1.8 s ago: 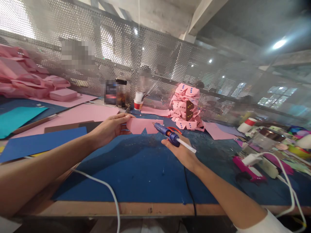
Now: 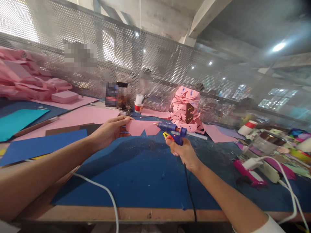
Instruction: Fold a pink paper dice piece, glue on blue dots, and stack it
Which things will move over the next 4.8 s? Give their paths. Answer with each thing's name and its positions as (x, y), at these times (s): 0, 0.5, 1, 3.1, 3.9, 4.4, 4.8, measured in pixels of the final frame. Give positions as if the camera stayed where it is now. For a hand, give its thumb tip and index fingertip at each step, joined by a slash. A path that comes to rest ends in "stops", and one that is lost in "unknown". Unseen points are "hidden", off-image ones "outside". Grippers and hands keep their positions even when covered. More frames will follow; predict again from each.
notched pink paper piece: (143, 127) (138, 118) (127, 113) hidden (132, 121) stops
blue hot glue gun: (173, 131) (171, 129) (170, 130) (162, 134) (165, 131) (158, 128) (157, 129)
small blue paper dot: hidden hidden hidden hidden (149, 125) (140, 120) (140, 121)
left hand: (132, 120)/(134, 121) (124, 116)/(126, 114) (115, 113)/(117, 113) unknown
right hand: (167, 140)/(167, 142) (172, 136)/(167, 140) (168, 136)/(164, 141) (158, 139)/(160, 142) (159, 135)/(160, 139) (151, 131)/(152, 135) (150, 132)/(150, 136)

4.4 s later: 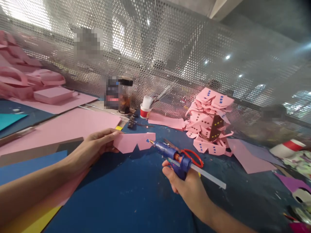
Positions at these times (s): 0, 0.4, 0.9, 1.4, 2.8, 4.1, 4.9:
blue hot glue gun: (175, 157) (172, 159) (170, 163) (169, 163) (167, 163) stops
right hand: (164, 166)/(164, 166) (162, 166)/(161, 167) (161, 168)/(162, 168) (161, 169)/(162, 168) (161, 169)/(163, 171) (161, 170)/(163, 170) (161, 170)/(166, 176)

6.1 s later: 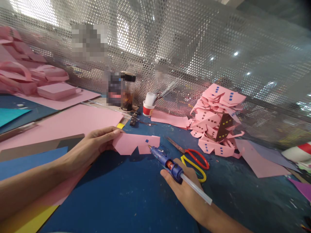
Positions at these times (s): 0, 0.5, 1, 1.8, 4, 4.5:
notched pink paper piece: (137, 142) (136, 143) (137, 142) (136, 142) hidden (134, 132)
small blue paper dot: (147, 140) (147, 141) (147, 140) (147, 140) hidden (143, 129)
right hand: (164, 171)/(170, 177) (164, 171)/(171, 178) (164, 171)/(170, 177) (166, 168)/(170, 176) (170, 174)/(170, 176) (169, 173)/(169, 174)

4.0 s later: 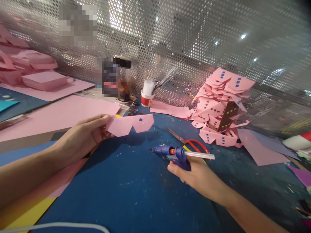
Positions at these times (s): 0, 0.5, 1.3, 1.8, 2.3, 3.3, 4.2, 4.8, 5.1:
notched pink paper piece: hidden (131, 123) (132, 128) (133, 130) stops
blue hot glue gun: (173, 155) (172, 154) (180, 155) (175, 161) (174, 163) (172, 158) (168, 157) stops
small blue paper dot: hidden (141, 120) (142, 125) (144, 127) (144, 128) stops
right hand: (170, 165)/(171, 166) (169, 164)/(169, 165) (172, 163)/(175, 169) (169, 166)/(170, 166) (171, 165)/(168, 161) (165, 165)/(168, 166) (161, 167)/(165, 166) stops

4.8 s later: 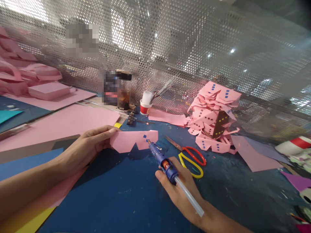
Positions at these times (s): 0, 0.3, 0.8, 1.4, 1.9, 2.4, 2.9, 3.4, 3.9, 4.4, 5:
notched pink paper piece: (134, 139) (134, 139) (134, 139) (134, 139) (134, 140) (134, 140) (136, 140) (152, 153) (152, 155) (148, 152) (139, 142)
blue hot glue gun: (165, 163) (164, 163) (165, 164) (164, 165) (163, 165) (169, 164) (178, 155) (189, 148) (185, 146) (185, 145) (175, 157)
small blue paper dot: (145, 136) (145, 136) (144, 136) (144, 136) (144, 137) (144, 137) (145, 138) (162, 151) (161, 155) (157, 147) (148, 136)
small blue paper dot: (147, 140) (147, 140) (146, 140) (147, 141) (147, 142) (146, 141) (148, 142) (164, 157) (164, 160) (160, 151) (151, 139)
left hand: (119, 131)/(122, 134) (118, 131)/(121, 136) (118, 131)/(120, 135) (118, 131)/(121, 134) (118, 132)/(120, 135) (118, 132)/(119, 136) (120, 132)/(123, 135) (136, 141)/(139, 144) (142, 152)/(140, 153) (139, 150)/(138, 150) (132, 139)/(130, 143)
right hand: (159, 172)/(163, 173) (160, 172)/(163, 174) (159, 173)/(162, 173) (159, 173)/(162, 173) (159, 173)/(161, 173) (160, 173)/(163, 172) (166, 162)/(167, 163) (176, 153)/(177, 151) (172, 154)/(172, 151) (173, 154)/(174, 151) (166, 164)/(167, 166)

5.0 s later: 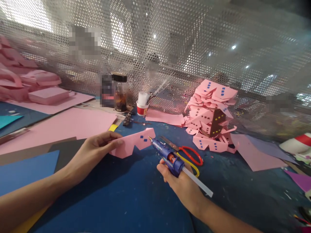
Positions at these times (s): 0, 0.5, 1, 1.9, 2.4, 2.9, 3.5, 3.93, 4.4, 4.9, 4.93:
notched pink paper piece: (133, 142) (132, 143) (131, 143) (132, 143) (132, 143) (132, 142) (131, 142) (131, 142) (131, 142) (124, 130) (123, 130)
blue hot glue gun: (169, 157) (167, 161) (166, 162) (166, 162) (165, 162) (165, 161) (166, 161) (166, 160) (172, 157) (172, 154) (171, 154)
small blue paper dot: (142, 137) (141, 138) (141, 137) (140, 137) (140, 137) (140, 136) (140, 136) (140, 136) (140, 136) (131, 123) (130, 122)
small blue paper dot: (145, 140) (145, 141) (144, 140) (144, 141) (144, 141) (144, 140) (143, 140) (143, 140) (143, 139) (136, 125) (135, 124)
left hand: (125, 140)/(123, 144) (123, 140)/(123, 144) (122, 140)/(121, 144) (122, 140)/(121, 144) (121, 140)/(121, 144) (122, 140)/(121, 144) (122, 140)/(121, 144) (122, 140)/(121, 144) (121, 140)/(120, 144) (116, 134)/(115, 137) (116, 133)/(116, 136)
right hand: (159, 164)/(161, 166) (159, 167)/(163, 173) (159, 168)/(165, 175) (159, 168)/(165, 175) (160, 168)/(165, 174) (160, 168)/(166, 174) (162, 167)/(165, 173) (162, 167)/(164, 171) (161, 165)/(161, 167) stops

